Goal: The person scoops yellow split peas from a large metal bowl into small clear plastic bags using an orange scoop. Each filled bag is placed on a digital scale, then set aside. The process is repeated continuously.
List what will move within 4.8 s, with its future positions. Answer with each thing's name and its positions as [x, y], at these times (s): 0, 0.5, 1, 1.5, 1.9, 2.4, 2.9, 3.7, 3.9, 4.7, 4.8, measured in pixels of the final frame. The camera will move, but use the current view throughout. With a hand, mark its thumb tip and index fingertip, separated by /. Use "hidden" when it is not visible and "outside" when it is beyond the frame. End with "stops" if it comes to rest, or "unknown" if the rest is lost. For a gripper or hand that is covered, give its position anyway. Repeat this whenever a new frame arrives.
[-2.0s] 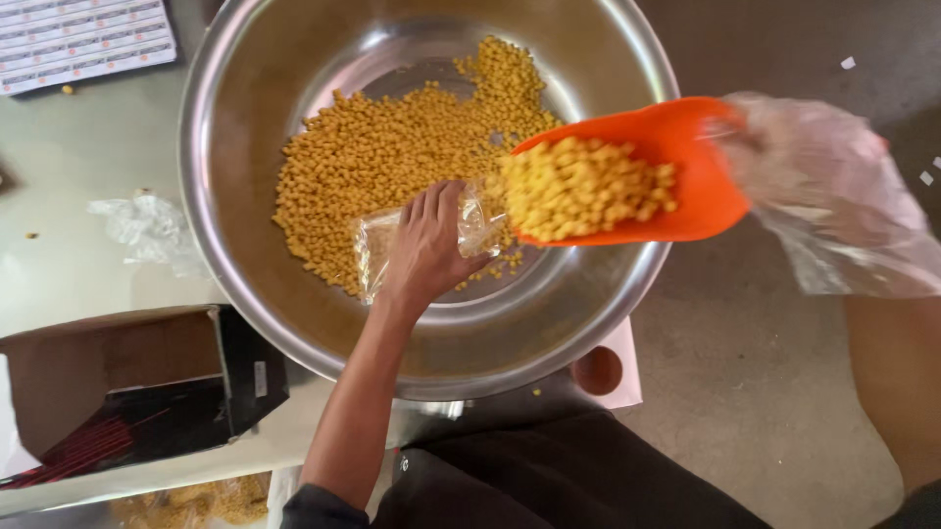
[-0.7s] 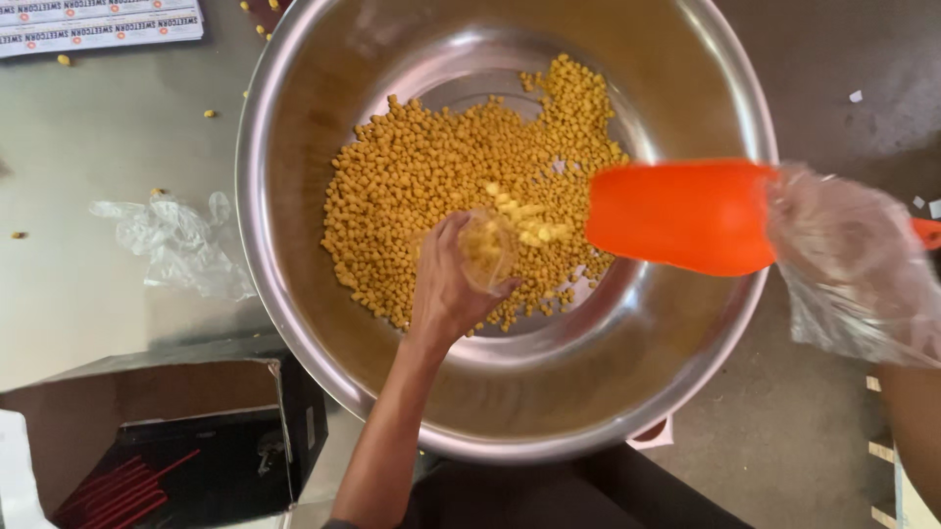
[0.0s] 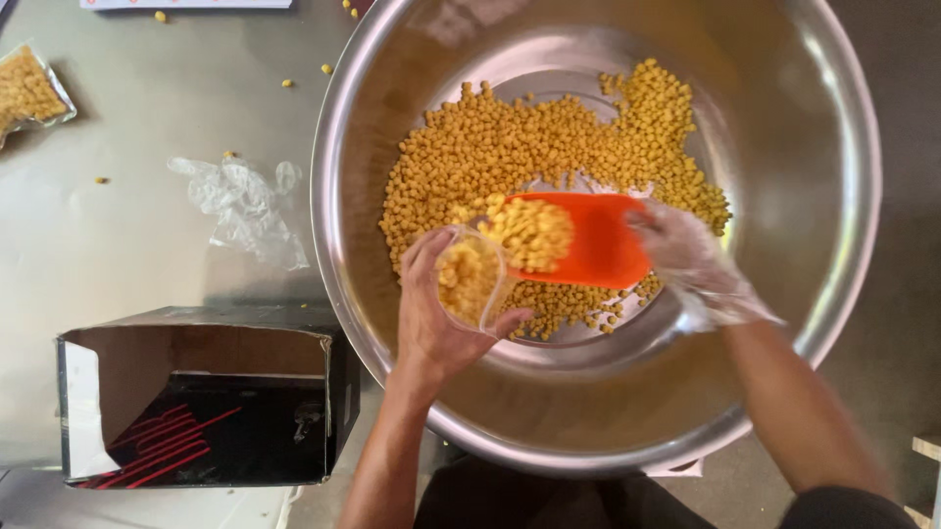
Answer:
orange plastic scoop: [595, 240] [815, 312] [806, 335] [790, 327] [772, 294] [623, 308] [702, 455] stops
clear plastic bag of yellow peas: [470, 279] [526, 285] [525, 290] [526, 292] [547, 257] [534, 319] [542, 361] [580, 424] [568, 372] [572, 347] [575, 331]
left hand: [526, 311]/[446, 229] [593, 324]/[576, 238] [592, 329]/[578, 247] [598, 326]/[582, 244] [592, 298]/[527, 219] [583, 354]/[523, 258] [610, 375]/[569, 305] [610, 379]/[607, 339] [574, 315]/[584, 317] [605, 331]/[588, 290] [623, 352]/[601, 305]
right hand: [630, 220]/[620, 205] [901, 290]/[905, 271] [897, 306]/[903, 295] [891, 299]/[901, 282] [831, 308]/[839, 292] [654, 308]/[661, 289] [619, 413]/[633, 343] [670, 460]/[674, 356] [669, 435]/[689, 326] [690, 416]/[703, 346] [715, 448]/[739, 374]

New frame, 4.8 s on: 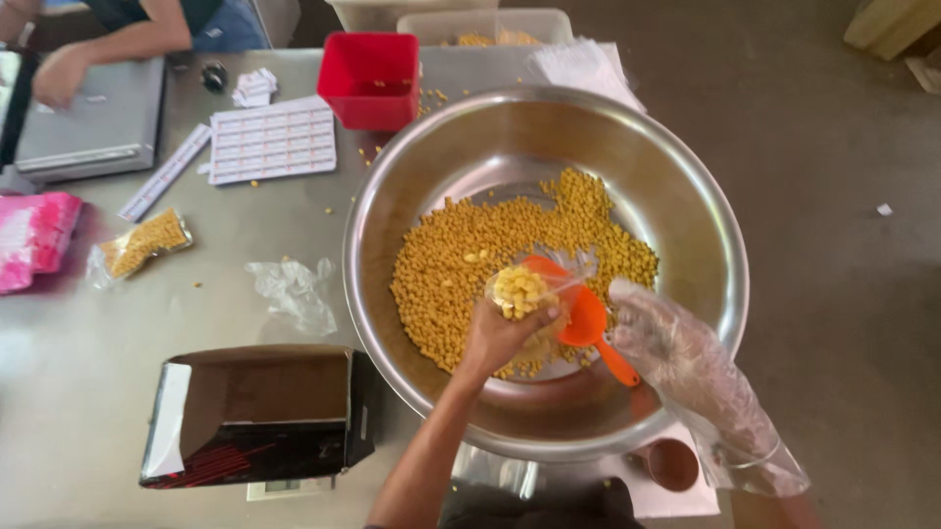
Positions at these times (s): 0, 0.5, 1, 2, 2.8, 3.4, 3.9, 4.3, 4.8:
clear plastic bag of yellow peas: [522, 306] [540, 333] [555, 340] [551, 338] [549, 368] [555, 404] [575, 378] [596, 381] [449, 391]
left hand: [555, 310]/[538, 288] [570, 353]/[555, 306] [560, 346]/[561, 313] [558, 344]/[545, 311] [543, 342]/[547, 332] [551, 374]/[551, 335] [534, 378]/[538, 360] [546, 378]/[550, 370] [436, 395]/[416, 354]
right hand: [613, 341]/[614, 289] [570, 351]/[560, 311] [591, 340]/[588, 325] [597, 365]/[589, 316] [594, 370]/[593, 321] [590, 371]/[581, 355] [622, 369]/[612, 355] [658, 370]/[647, 356] [629, 361]/[620, 336]

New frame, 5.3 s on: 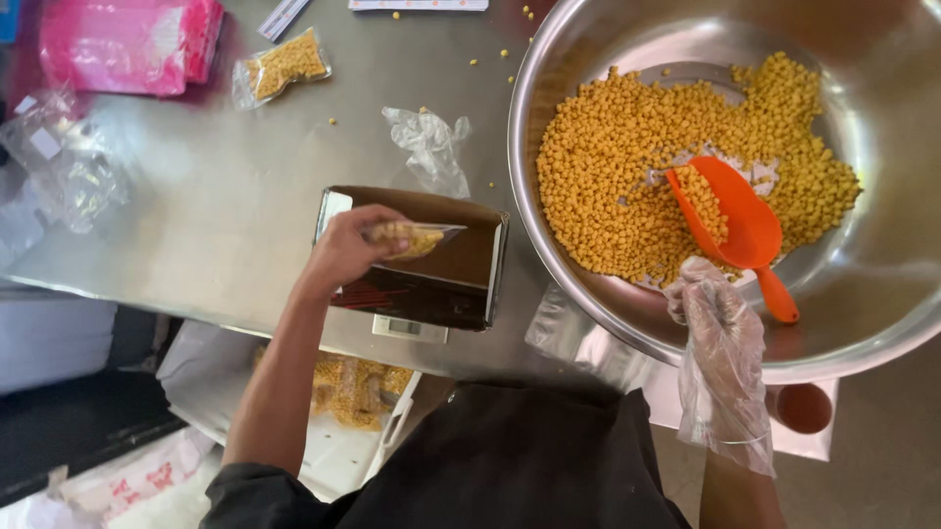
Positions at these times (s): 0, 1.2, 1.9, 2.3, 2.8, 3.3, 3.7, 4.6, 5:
clear plastic bag of yellow peas: [407, 240] [413, 234] [413, 234] [420, 236] [421, 234] [635, 323] [690, 272] [717, 265] [710, 257]
left hand: [407, 245]/[404, 221] [315, 226]/[308, 236] [397, 207]/[404, 180] [409, 200]/[413, 181] [403, 199]/[406, 194] [614, 271]/[623, 248] [749, 319]/[670, 204] [709, 295]/[725, 211] [702, 288]/[724, 207]
right hand: [694, 289]/[687, 270] [714, 301]/[716, 289] [657, 321]/[661, 299] [646, 315]/[649, 296] [635, 319]/[634, 296] [615, 354]/[602, 292] [733, 345]/[709, 290] [789, 263]/[754, 270] [783, 254]/[746, 252]

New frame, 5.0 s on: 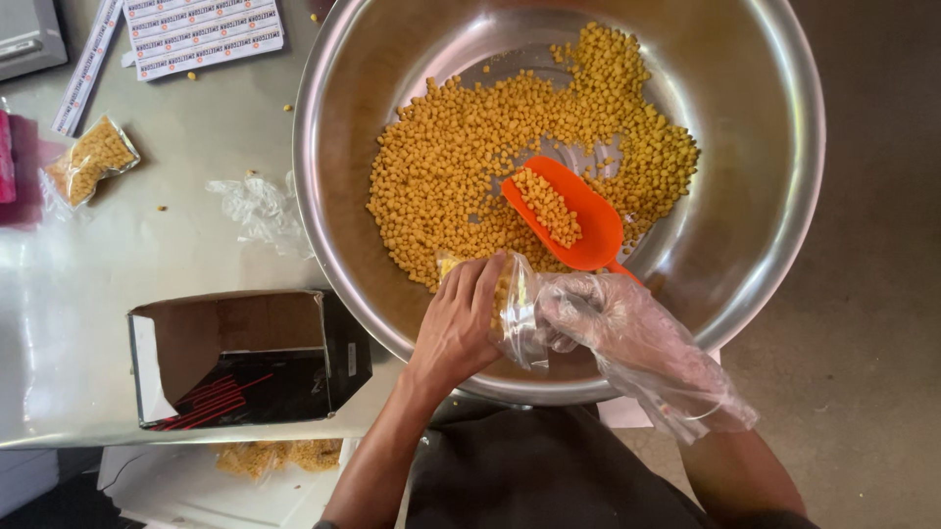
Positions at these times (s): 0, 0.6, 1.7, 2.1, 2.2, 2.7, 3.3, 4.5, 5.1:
orange plastic scoop: [570, 219] [570, 219] [563, 214] [650, 198] [667, 197] [667, 211] [589, 215] [550, 189] [550, 189]
clear plastic bag of yellow peas: [500, 306] [507, 313] [470, 271] [485, 237] [492, 240] [482, 247] [462, 244] [508, 385] [527, 431]
left hand: [515, 327]/[500, 252] [514, 340]/[507, 261] [481, 305]/[442, 221] [483, 273]/[458, 195] [490, 276]/[469, 195] [496, 283]/[483, 203] [499, 270]/[414, 208] [508, 365]/[505, 351] [516, 422]/[504, 401]
right hand: [539, 307]/[523, 299] [544, 323]/[532, 331] [600, 223]/[609, 232] [738, 174]/[729, 144] [757, 183]/[764, 153] [780, 198]/[770, 169] [632, 209]/[642, 193] [548, 369]/[540, 357] [574, 424]/[575, 404]

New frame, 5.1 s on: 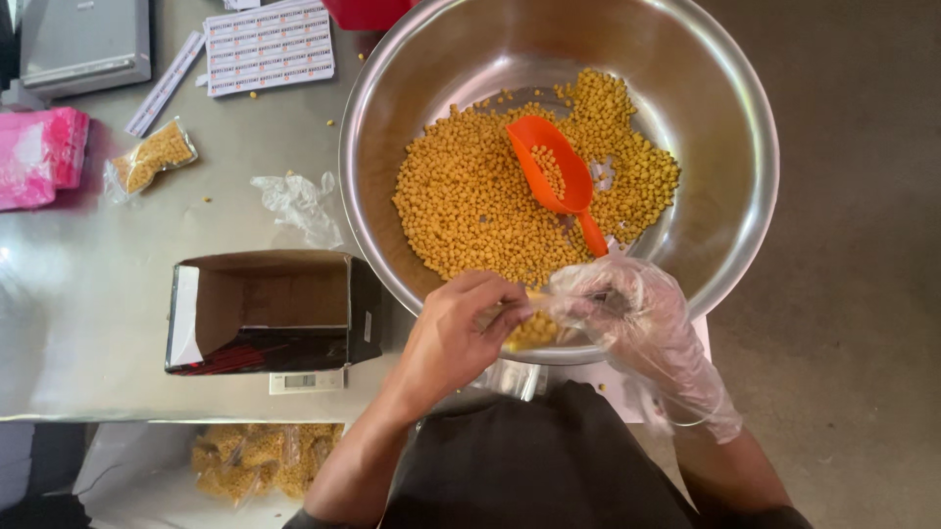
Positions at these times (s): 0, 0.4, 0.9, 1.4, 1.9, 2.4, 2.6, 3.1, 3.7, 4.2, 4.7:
clear plastic bag of yellow peas: [532, 320] [535, 318] [527, 321] [531, 327] [519, 340] [524, 311] [522, 346] [523, 335] [524, 351] [440, 377] outside
left hand: [524, 311]/[514, 294] [514, 299]/[504, 289] [516, 312]/[504, 306] [513, 331]/[512, 322] [519, 339]/[478, 334] [515, 334]/[510, 331] [531, 342]/[490, 342] [514, 337]/[506, 329] [516, 352]/[480, 343] [439, 404]/[419, 413] [277, 489]/[251, 513]
right hand: [571, 306]/[572, 292] [582, 295]/[582, 281] [560, 313]/[561, 300] [541, 325]/[541, 311] [551, 325]/[550, 312] [546, 331]/[543, 313] [546, 335]/[553, 329] [549, 332]/[545, 312] [562, 331]/[561, 325] [451, 379]/[442, 370] [410, 379]/[393, 361]

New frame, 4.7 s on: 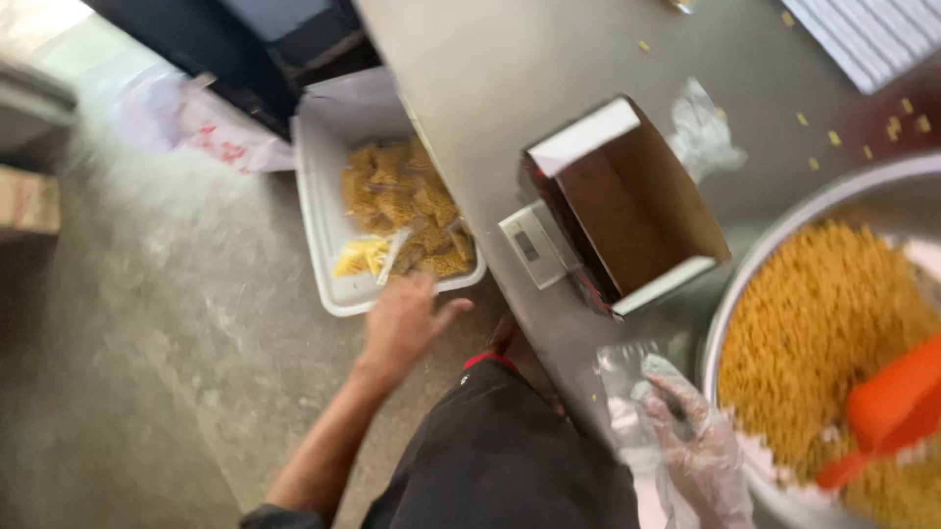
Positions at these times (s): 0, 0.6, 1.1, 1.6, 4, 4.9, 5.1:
empty clear plastic bag: hidden [623, 385] [620, 395] [614, 433] [654, 469] [658, 440] [685, 428]
left hand: [468, 313]/[433, 296] [656, 471]/[662, 428] [639, 464]/[640, 450] [625, 496]/[604, 478] [670, 513]/[708, 517] [639, 492]/[711, 465] [660, 446]/[710, 402]
right hand: [649, 405]/[650, 375] outside outside outside unknown

